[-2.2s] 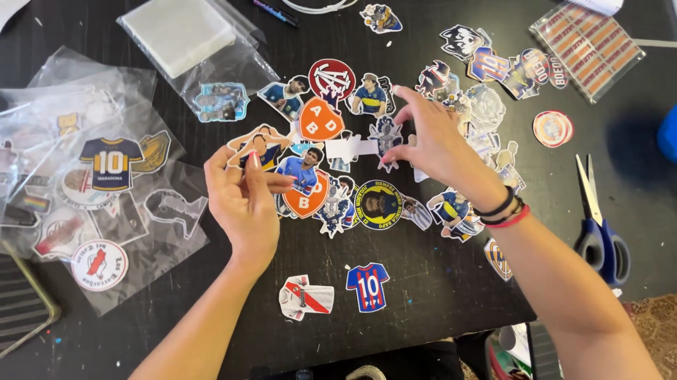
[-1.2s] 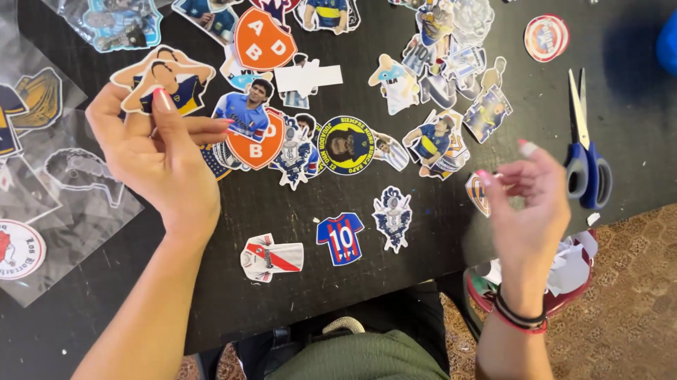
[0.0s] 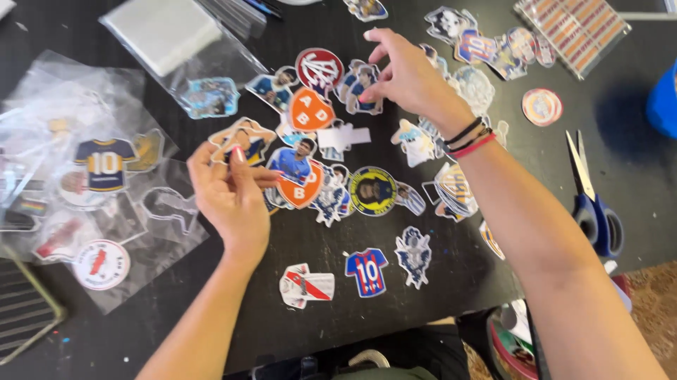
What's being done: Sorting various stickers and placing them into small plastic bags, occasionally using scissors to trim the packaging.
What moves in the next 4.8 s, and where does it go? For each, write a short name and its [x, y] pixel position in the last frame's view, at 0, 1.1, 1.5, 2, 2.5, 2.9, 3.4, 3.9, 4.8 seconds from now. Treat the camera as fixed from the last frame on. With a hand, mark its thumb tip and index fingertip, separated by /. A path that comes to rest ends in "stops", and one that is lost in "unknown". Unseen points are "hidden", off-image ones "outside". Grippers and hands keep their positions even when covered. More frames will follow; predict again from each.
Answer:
sticker of capped footballer in blue and yellow: [361, 85] [305, 9] [310, 15] stops
round dark red monogram sticker: [319, 69] [319, 69] [336, 58] outside stops
blue and red number 10 jersey sticker: [476, 47] [476, 47] [476, 47] [476, 47] [476, 47] [509, 7] outside outside outside
blue and gold CABJ shield sticker: hidden hidden hidden hidden hidden [476, 40] [476, 40] [474, 45] [301, 174]
left hand: [238, 152]/[226, 149] [236, 147]/[225, 141] [235, 149]/[225, 143] [243, 148]/[232, 143] [246, 147]/[234, 143] [235, 145]/[242, 141] [236, 145]/[223, 143] [231, 142]/[228, 132] [224, 152]/[218, 136]
right hand: [361, 100]/[368, 38] [323, 82]/[287, 6] [331, 52]/outside outside [509, 42]/outside [501, 36]/[512, 0] outside [463, 56]/[490, 17] [315, 169]/[311, 159]

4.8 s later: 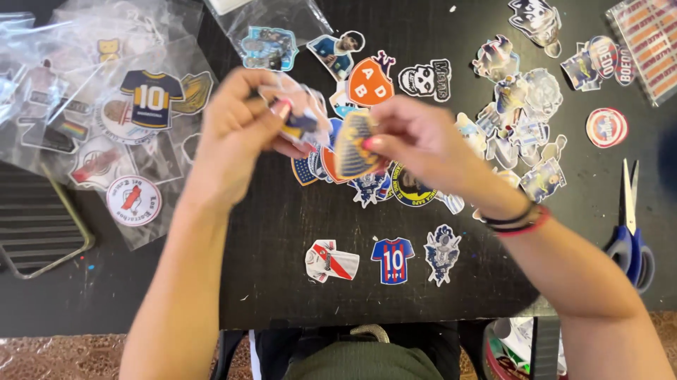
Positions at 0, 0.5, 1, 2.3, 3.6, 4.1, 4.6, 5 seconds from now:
bunch of footballer stickers in navy and yellow vests: [298, 114] [263, 145] [215, 172] [359, 179] [341, 122] stops
blue and gold CABJ shield sticker: [355, 147] [359, 140] [321, 139] stops
orange ADB shield sticker: [331, 166] [331, 166] [331, 166] [385, 180] [390, 81] [389, 79] [454, 58] [452, 73]
orange ADB shield sticker: [370, 83] [370, 83] [370, 83] [370, 83] [389, 79] [389, 78] [454, 56] [453, 72]
left hand: [283, 109]/[279, 90] [247, 143]/[238, 129] [197, 172]/[186, 158] [353, 163]/[359, 146] [330, 118]/[330, 100] [325, 115]/[324, 98] [323, 112]/[322, 99] [327, 117]/[324, 100]
right hand: [371, 145]/[369, 133] [371, 135]/[371, 105] [332, 117]/[337, 70] [382, 196]/[406, 130] [382, 110]/[388, 63] [386, 107]/[391, 60] [452, 75]/[462, 34] [455, 74]/[447, 54]

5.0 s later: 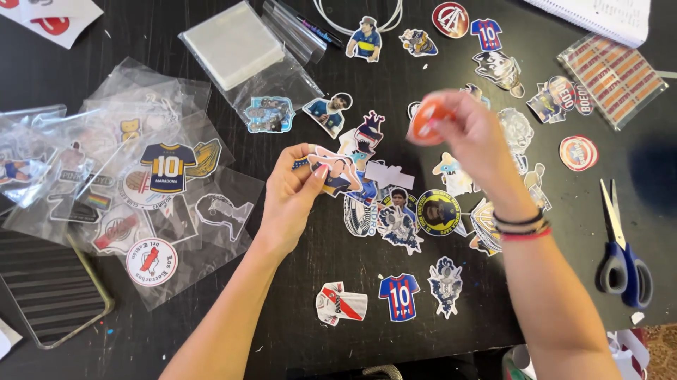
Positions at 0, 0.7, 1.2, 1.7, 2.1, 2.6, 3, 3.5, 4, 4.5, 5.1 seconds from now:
bunch of footballer stickers in navy and yellow vests: [335, 172] [321, 170] [323, 166] [328, 171] [321, 166] [307, 159] [316, 160] stops
navy and white ornate crest sticker: [400, 227] [400, 227] [400, 227] [400, 227] [400, 227] [400, 227] [400, 227] [396, 227] [449, 284] [444, 290] [444, 290]
orange ADB shield sticker: [429, 121] [383, 92] stops
dark blue rectangular footballer sticker: [531, 205] [531, 205] [531, 205] [536, 207] [610, 208] [554, 216] [547, 219] stops
round yellow and navy portrait sticker: [438, 212] [438, 212] [438, 212] [438, 212] [438, 212] [438, 212] [438, 212] [438, 212] [438, 212] [438, 212] [461, 200]
left hand: [323, 169]/[319, 154] [312, 165]/[303, 150] [314, 165]/[297, 151] [322, 168]/[307, 150] [315, 167]/[297, 147] [303, 160]/[285, 141] [310, 160]/[293, 142] [314, 159]/[302, 142] stops
right hand: [432, 122]/[423, 106] [475, 93]/[478, 74] [570, 252]/[582, 233] [519, 221]/[568, 178] [604, 204]/[615, 198] [573, 205]/[562, 188] [566, 202]/[575, 193] [404, 235]/[382, 197] [457, 278]/[457, 236] [457, 237]/[467, 178] [439, 221]/[450, 153]

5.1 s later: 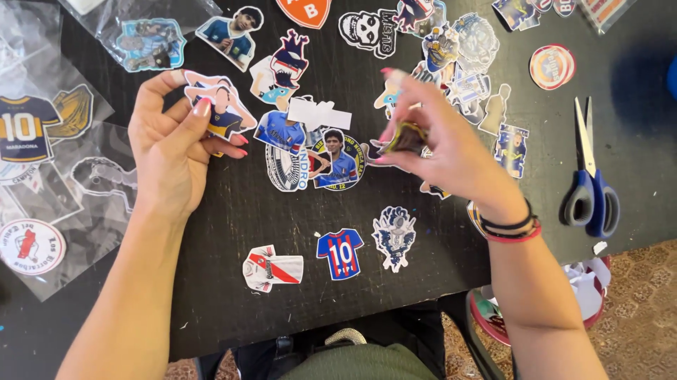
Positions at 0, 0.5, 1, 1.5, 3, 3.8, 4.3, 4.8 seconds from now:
bunch of footballer stickers in navy and yellow vests: [220, 106] [329, 244] [331, 236] [327, 230] [81, 76] [226, 149] [190, 161] [229, 148]
round yellow and navy portrait sticker: [405, 138] [381, 135] [369, 145] [379, 148] [214, 202] stops
oval Cilindro stadium sticker: [287, 168] [287, 168] [287, 168] [287, 168] [287, 168] [270, 165] [248, 176] [263, 161]
left hand: [207, 104]/[191, 83] [325, 235]/[335, 205] [328, 224]/[342, 196] [322, 222]/[344, 189] [69, 82]/[38, 57] [208, 144]/[220, 101] [175, 158]/[188, 108] [214, 144]/[212, 109]
right hand: [379, 165]/[384, 78] [384, 125]/[386, 131] [369, 139]/[356, 118] [372, 145]/[375, 139] [267, 157]/[251, 111] [286, 178]/[257, 163] [267, 220]/[261, 216] [283, 193]/[277, 177]

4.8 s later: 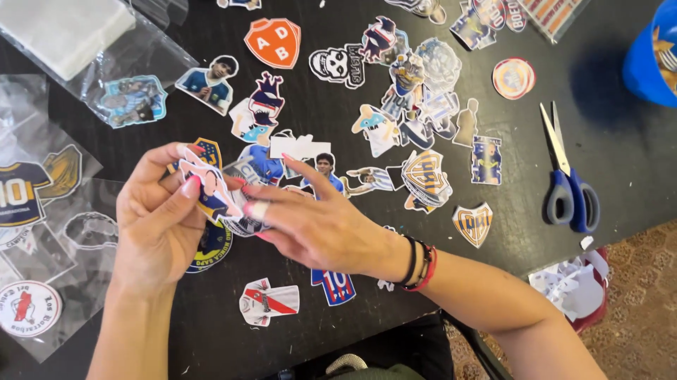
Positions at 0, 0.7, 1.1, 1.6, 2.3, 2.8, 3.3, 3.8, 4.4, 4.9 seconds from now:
bunch of footballer stickers in navy and yellow vests: [209, 188] [208, 187] [180, 177] [182, 176] [186, 176] [184, 172] [180, 177] [186, 177] [173, 180] [172, 178]
oval Cilindro stadium sticker: [245, 195] [285, 160] [331, 98] [308, 103] stops
white-backed 912 number sticker: [299, 147] [299, 147] [299, 147] [293, 161] [316, 161] stops
single footballer sticker in navy vest: hidden hidden hidden hidden hidden hidden hidden hidden [422, 186] [449, 150]
left hand: [194, 186]/[190, 153] [192, 189]/[188, 156] [161, 174]/[161, 142] [165, 174]/[165, 142] [169, 172]/[169, 142] [168, 167]/[166, 137] [162, 174]/[161, 141] [170, 176]/[170, 143] [155, 175]/[156, 141] [153, 174]/[151, 140]
right hand: [266, 224]/[258, 210] [303, 168]/[302, 161] [345, 98]/[361, 74] [296, 170]/[291, 120] [349, 105]/[355, 79] [374, 277]/[372, 223] unknown

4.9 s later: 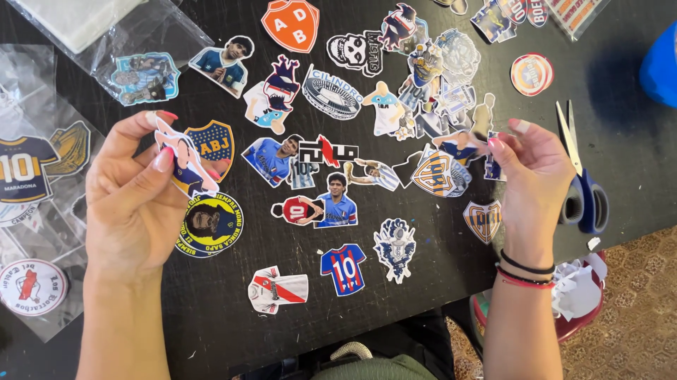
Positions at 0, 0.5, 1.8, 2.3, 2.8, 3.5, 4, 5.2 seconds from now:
bunch of footballer stickers in navy and yellow vests: [186, 161] [196, 153] [297, 166] [198, 141] [223, 171] [385, 359] [349, 345] [344, 376]
single footballer sticker in navy vest: [463, 147] [457, 147] [297, 166] [198, 141] [223, 171] [385, 359] [349, 345] [344, 376]
small clear plastic bag: hidden hidden outside outside [247, 137] [368, 307] [376, 292] [376, 336]
left hand: [168, 156]/[166, 121] [184, 156]/[176, 123] [283, 182]/[291, 168] [182, 154]/[191, 137] [197, 185]/[203, 167] [367, 354]/[369, 350] [330, 347]/[327, 344] [318, 357]/[334, 346]
right hand: [491, 144]/[512, 125] [457, 164]/[489, 120] [323, 190]/[331, 150] outside [300, 148]/[273, 27] [395, 321]/[357, 262] [416, 244]/[407, 226] [414, 301]/[401, 209]

